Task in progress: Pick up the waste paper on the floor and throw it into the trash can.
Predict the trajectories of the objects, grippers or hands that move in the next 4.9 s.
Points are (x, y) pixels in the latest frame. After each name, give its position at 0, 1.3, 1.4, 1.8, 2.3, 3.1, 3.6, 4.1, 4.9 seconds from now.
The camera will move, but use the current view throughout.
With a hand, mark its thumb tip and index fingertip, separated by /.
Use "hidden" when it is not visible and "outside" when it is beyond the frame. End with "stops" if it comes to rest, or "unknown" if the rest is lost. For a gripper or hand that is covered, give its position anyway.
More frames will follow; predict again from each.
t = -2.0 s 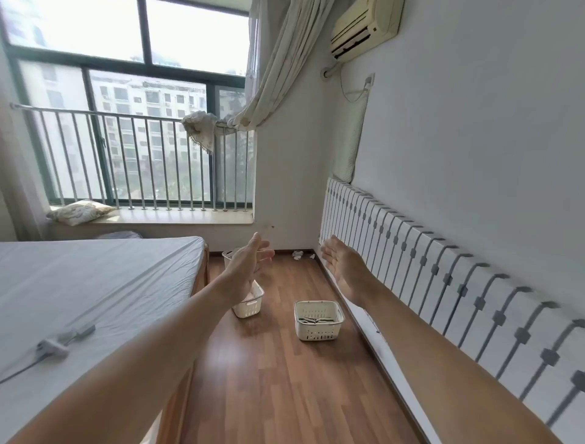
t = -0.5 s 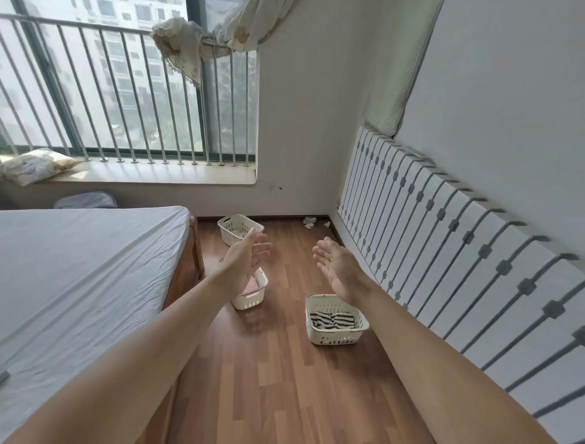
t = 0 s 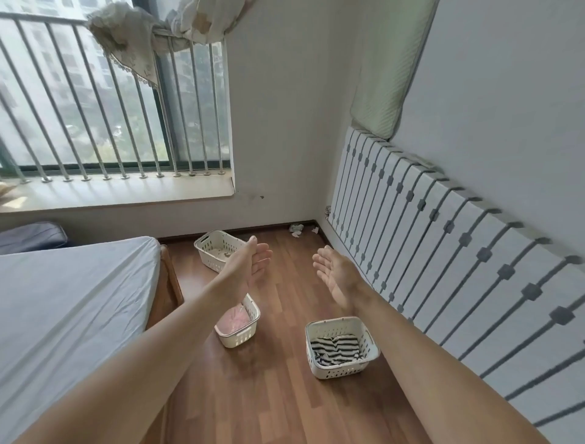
left hand: (255, 239)/(271, 247) (280, 157)/(286, 165) (283, 155)/(289, 163) (292, 151)/(297, 159) (297, 149)/(300, 156) (300, 177)/(300, 178) (296, 217)/(295, 218) (298, 232)/(299, 224) (293, 228)/(295, 228)
right hand: (323, 248)/(319, 250) (313, 160)/(312, 168) (313, 160)/(311, 166) (316, 155)/(314, 161) (316, 153)/(316, 159) (309, 186)/(307, 189) (306, 218)/(308, 221) (310, 230)/(312, 226) (308, 231)/(305, 230)

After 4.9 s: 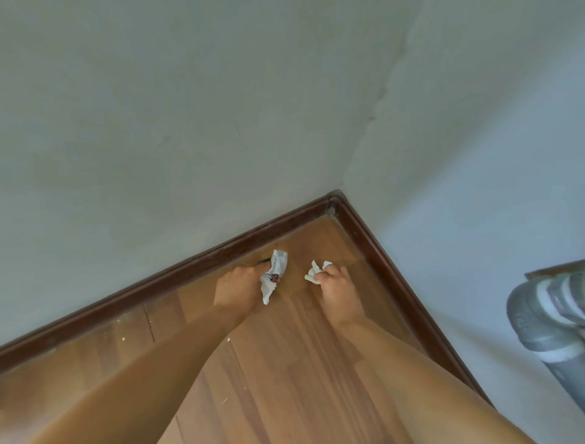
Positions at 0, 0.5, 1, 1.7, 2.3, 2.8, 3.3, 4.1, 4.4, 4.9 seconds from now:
crumpled white and green waste paper bunch: (273, 273) (252, 259) hidden hidden hidden hidden hidden hidden hidden hidden
small crumpled white paper: (316, 272) (327, 258) hidden hidden hidden hidden hidden hidden hidden hidden
left hand: (257, 287)/(265, 279) (204, 284)/(247, 265) unknown
right hand: (330, 285)/(313, 269) (346, 287)/(323, 251) unknown

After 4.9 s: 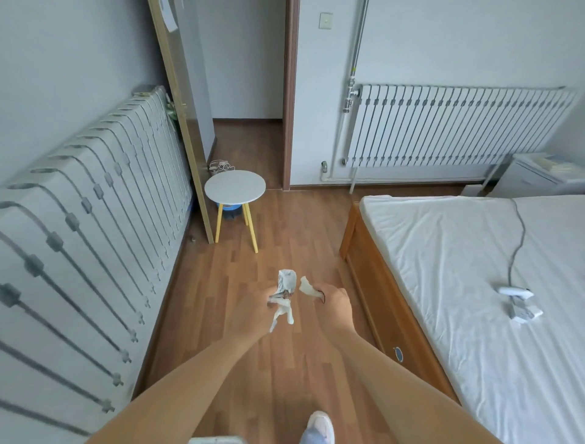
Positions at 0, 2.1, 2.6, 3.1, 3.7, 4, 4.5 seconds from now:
crumpled white and green waste paper bunch: (283, 294) hidden hidden (262, 118) (233, 134) (228, 149) (229, 175)
small crumpled white paper: (309, 288) (324, 121) (298, 117) (267, 112) (236, 128) (230, 145) (231, 170)
right hand: (326, 299)/(311, 289) (330, 123)/(324, 123) (302, 117)/(298, 117) (272, 112)/(267, 113) (240, 126)/(239, 129) (233, 144)/(232, 146) (232, 169)/(233, 170)

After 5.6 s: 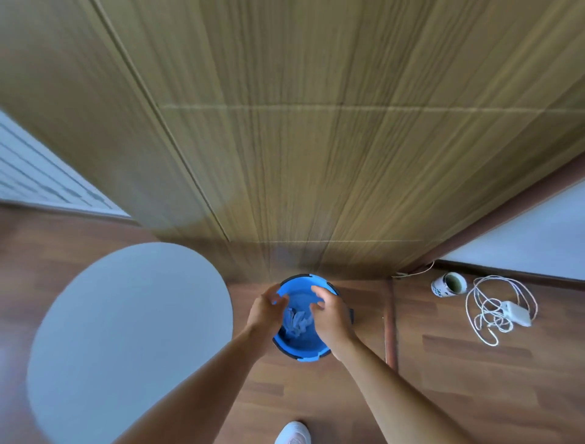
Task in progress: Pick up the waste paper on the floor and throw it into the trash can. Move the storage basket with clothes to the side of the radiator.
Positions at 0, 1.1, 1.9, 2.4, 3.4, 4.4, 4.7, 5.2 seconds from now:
right hand: (315, 302)/(312, 284) outside unknown

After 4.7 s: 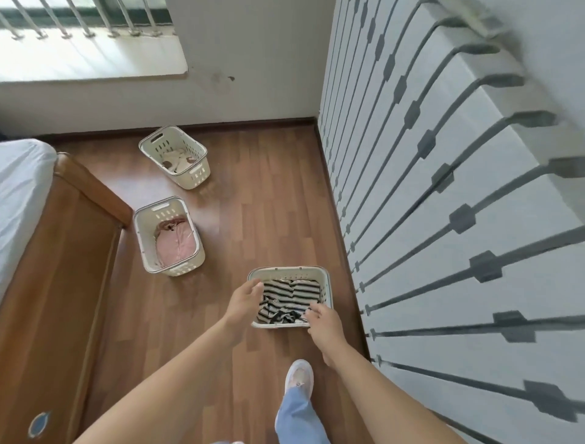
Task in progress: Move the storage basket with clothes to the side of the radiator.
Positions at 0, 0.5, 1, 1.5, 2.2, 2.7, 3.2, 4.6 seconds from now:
white basket with striped clothes: (290, 298) (290, 298) (289, 300) (286, 294) (275, 300) (265, 271) (235, 231) outside
left hand: (262, 286)/(272, 284) (272, 263)/(274, 262) (271, 272)/(270, 264) (246, 291)/(249, 290) (245, 293)/(246, 291) (227, 272)/(234, 257) (174, 240)/(174, 218) outside
right hand: (309, 314)/(310, 309) (296, 316)/(297, 319) (290, 320)/(293, 324) (301, 302)/(311, 296) (300, 310)/(301, 299) (297, 274)/(296, 260) (272, 231)/(276, 208) outside

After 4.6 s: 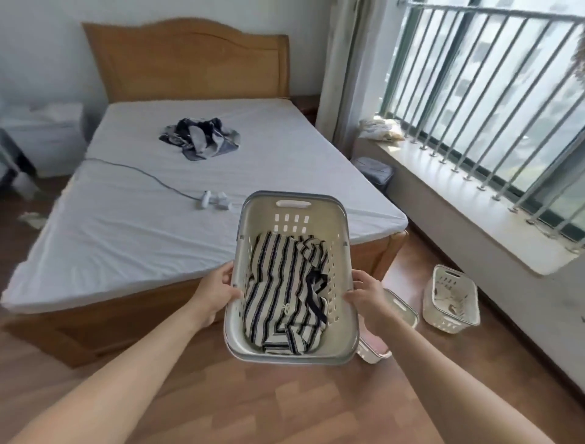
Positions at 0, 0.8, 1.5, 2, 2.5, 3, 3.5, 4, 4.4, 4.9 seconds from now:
white basket with striped clothes: (291, 280) outside outside outside outside outside outside outside outside outside
left hand: (239, 299)/(239, 262) outside outside outside outside outside outside outside outside outside
right hand: (345, 300)/(341, 278) (69, 298)/(60, 275) outside outside outside outside outside outside outside outside

